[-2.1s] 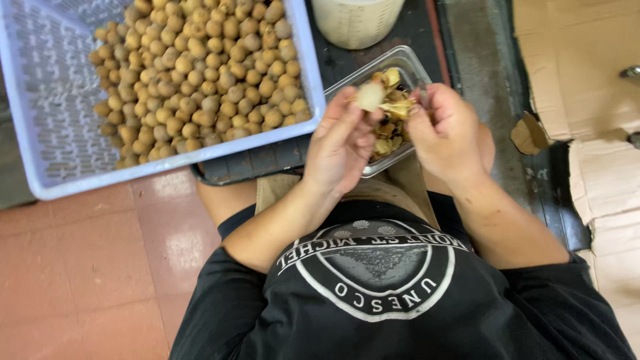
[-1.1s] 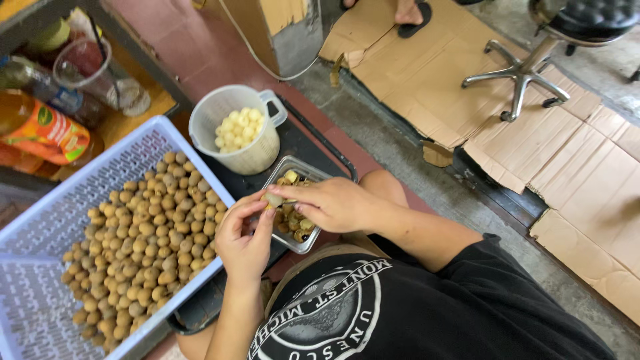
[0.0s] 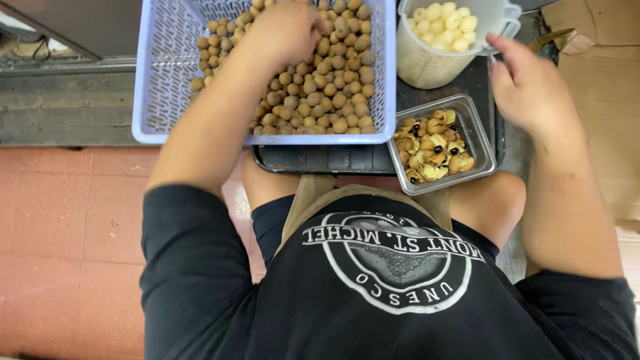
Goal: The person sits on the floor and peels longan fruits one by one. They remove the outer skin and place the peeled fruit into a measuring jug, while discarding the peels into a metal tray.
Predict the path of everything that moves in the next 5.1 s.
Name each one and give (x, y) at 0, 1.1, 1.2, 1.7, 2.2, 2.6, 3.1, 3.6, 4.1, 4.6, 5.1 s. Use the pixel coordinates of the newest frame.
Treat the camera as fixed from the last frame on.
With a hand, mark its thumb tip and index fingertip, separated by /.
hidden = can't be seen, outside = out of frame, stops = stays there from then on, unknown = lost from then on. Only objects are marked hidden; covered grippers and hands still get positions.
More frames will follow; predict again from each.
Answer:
small metal pitting knife: (492, 62) (452, 139) (453, 148) (442, 150) (442, 141) (444, 147) (447, 144) (449, 140) (451, 137) (437, 143) (440, 135)
longan fruit: hidden hidden hidden hidden (406, 119) (425, 131) (423, 125) (422, 126) stops
left hand: (313, 37)/(321, 30) (312, 48)/(316, 41) (309, 57)/(317, 46) (318, 45)/(315, 29) (403, 115)/(425, 104) (415, 121)/(434, 127) (416, 117)/(427, 120) (424, 137)/(418, 153) (414, 131)/(427, 113) (421, 134)/(436, 122) (431, 104)/(419, 129)
right hand: (498, 66)/(495, 39) (455, 147)/(445, 115) (455, 154)/(446, 123) (448, 159)/(434, 136) (448, 148)/(439, 117) (453, 154)/(435, 123) (436, 136)/(428, 113) (447, 133)/(445, 114) (455, 148)/(457, 138) (445, 153)/(440, 146) (447, 147)/(455, 144)

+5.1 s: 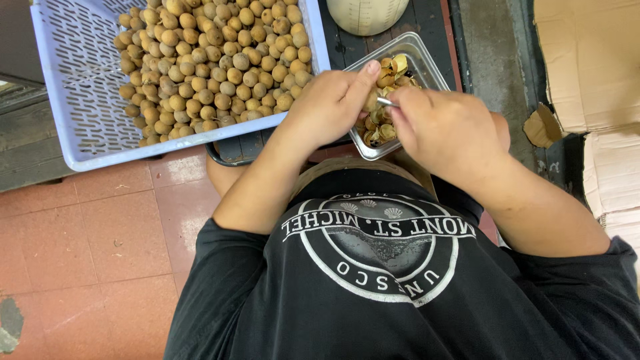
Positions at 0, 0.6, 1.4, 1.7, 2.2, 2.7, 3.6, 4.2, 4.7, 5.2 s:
small metal pitting knife: (386, 102) (391, 109) (390, 103) (390, 103) (388, 103) (417, 92) (380, 111) (391, 102) (399, 107) hidden
longan fruit: (371, 100) (383, 106) (375, 100) (373, 98) (374, 99) (378, 104) (368, 100) (373, 94) (378, 91) (382, 125)
left hand: (370, 70)/(367, 99) (383, 95)/(376, 110) (362, 76)/(374, 116) (362, 74)/(369, 113) (371, 110)/(379, 68) (370, 104)/(384, 87) (360, 100)/(367, 89) (352, 92)/(363, 88) (368, 96)/(361, 79) (373, 118)/(365, 102)
right hand: (396, 114)/(404, 109) (403, 120)/(403, 107) (396, 105)/(390, 123) (401, 102)/(395, 121) (387, 108)/(386, 91) (397, 101)/(396, 92) (389, 118)/(378, 90) (395, 104)/(387, 83) (400, 112)/(391, 78) (403, 120)/(379, 111)

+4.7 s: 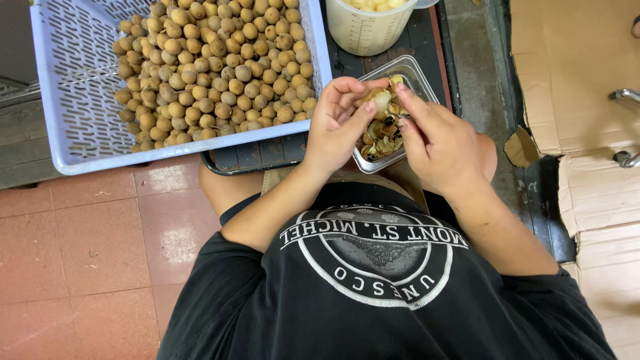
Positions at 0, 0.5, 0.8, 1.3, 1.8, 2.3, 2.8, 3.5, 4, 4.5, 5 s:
small metal pitting knife: (402, 118) hidden hidden hidden hidden hidden hidden (418, 29) (407, 119) (398, 115) (399, 114)
longan fruit: (382, 102) (385, 135) (380, 130) (391, 116) (388, 112) (390, 114) (401, 93) hidden hidden hidden hidden
longan fruit: hidden hidden hidden hidden hidden hidden hidden hidden (313, 64) (378, 95) (376, 94)
left hand: (372, 107)/(366, 90) (377, 127)/(369, 112) (373, 117)/(361, 101) (383, 113)/(389, 99) (387, 117)/(390, 97) (383, 125)/(383, 91) (371, 117)/(375, 84) (279, 85)/(280, 75) (309, 78)/(317, 53) (368, 99)/(380, 78) (377, 98)/(379, 81)
right hand: (402, 122)/(396, 90) (405, 131)/(383, 121) (402, 131)/(382, 121) (408, 119)/(386, 104) (415, 129)/(377, 117) (399, 120)/(385, 100) (414, 98)/(391, 86) (431, 42)/(426, 19) (412, 124)/(396, 96) (404, 120)/(384, 84) (394, 104)/(382, 81)

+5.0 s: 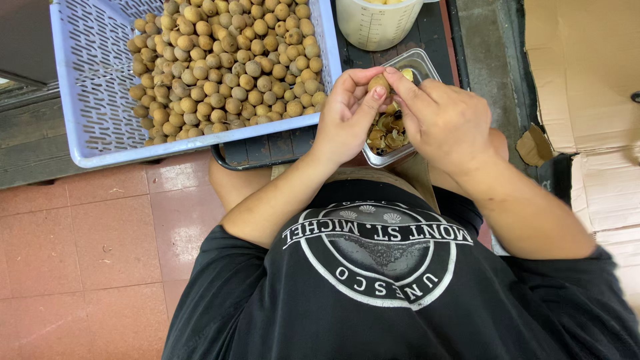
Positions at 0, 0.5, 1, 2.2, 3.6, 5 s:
small metal pitting knife: (402, 105) (403, 105) (404, 104) (391, 112) (390, 117) hidden
longan fruit: (379, 86) (379, 91) (379, 95) (377, 109) (376, 113) (389, 104)
left hand: (380, 91)/(382, 73) (387, 128)/(383, 124) (373, 108)/(373, 77) (377, 78)/(381, 108) (363, 93)/(387, 124) (383, 115)/(393, 89)
right hand: (397, 96)/(385, 72) (427, 79)/(417, 62) (413, 118)/(411, 105) (397, 121)/(408, 119) (395, 120)/(388, 133) (409, 124)/(393, 103)

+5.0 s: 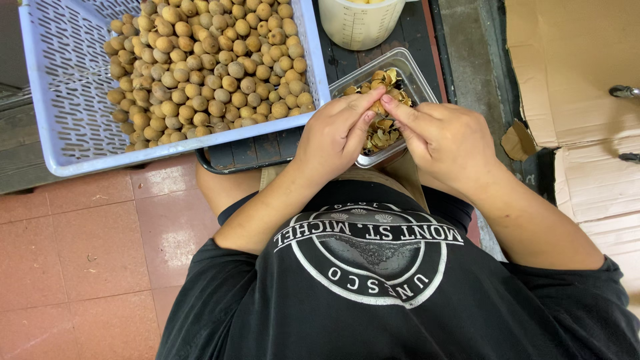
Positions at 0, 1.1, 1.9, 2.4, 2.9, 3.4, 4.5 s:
small metal pitting knife: hidden (390, 118) (388, 113) (391, 103) (407, 121) (413, 114) hidden
longan fruit: (378, 104) (375, 109) (378, 107) (368, 111) (337, 73) (371, 87) hidden
left hand: (372, 115)/(381, 89) (371, 107)/(372, 100) (373, 107)/(376, 98) (351, 98)/(360, 95) (315, 66)/(334, 50) (362, 92)/(365, 68) (368, 119)/(373, 89)
right hand: (398, 124)/(382, 103) (396, 122)/(380, 99) (395, 121)/(386, 93) (398, 113)/(385, 108) (403, 128)/(409, 94) (410, 118)/(414, 117) outside

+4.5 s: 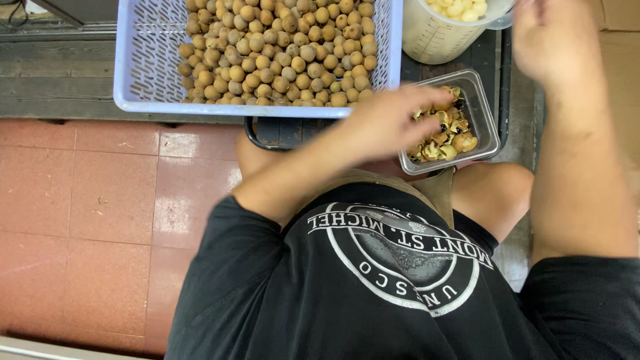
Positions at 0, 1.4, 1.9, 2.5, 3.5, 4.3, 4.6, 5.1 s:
small metal pitting knife: hidden hidden (463, 135) (463, 120) (426, 106) (443, 121) (448, 125) (450, 137)
longan fruit: hidden hidden hidden (419, 108) (409, 89) (422, 113) (431, 123) (440, 140)
left hand: (433, 125)/(445, 98) (350, 37)/(348, 29) (330, 32)/(330, 18) (416, 107)/(424, 104) (396, 92)/(415, 81) (417, 116)/(425, 110) (423, 119)/(437, 115) (445, 151)/(448, 126)
right hand: (531, 1)/outside (470, 142)/(464, 105) (455, 144)/(451, 116) (452, 121)/(457, 114) (438, 118)/(422, 81) (441, 89)/(434, 64) (460, 131)/(452, 110) (470, 143)/(469, 140)

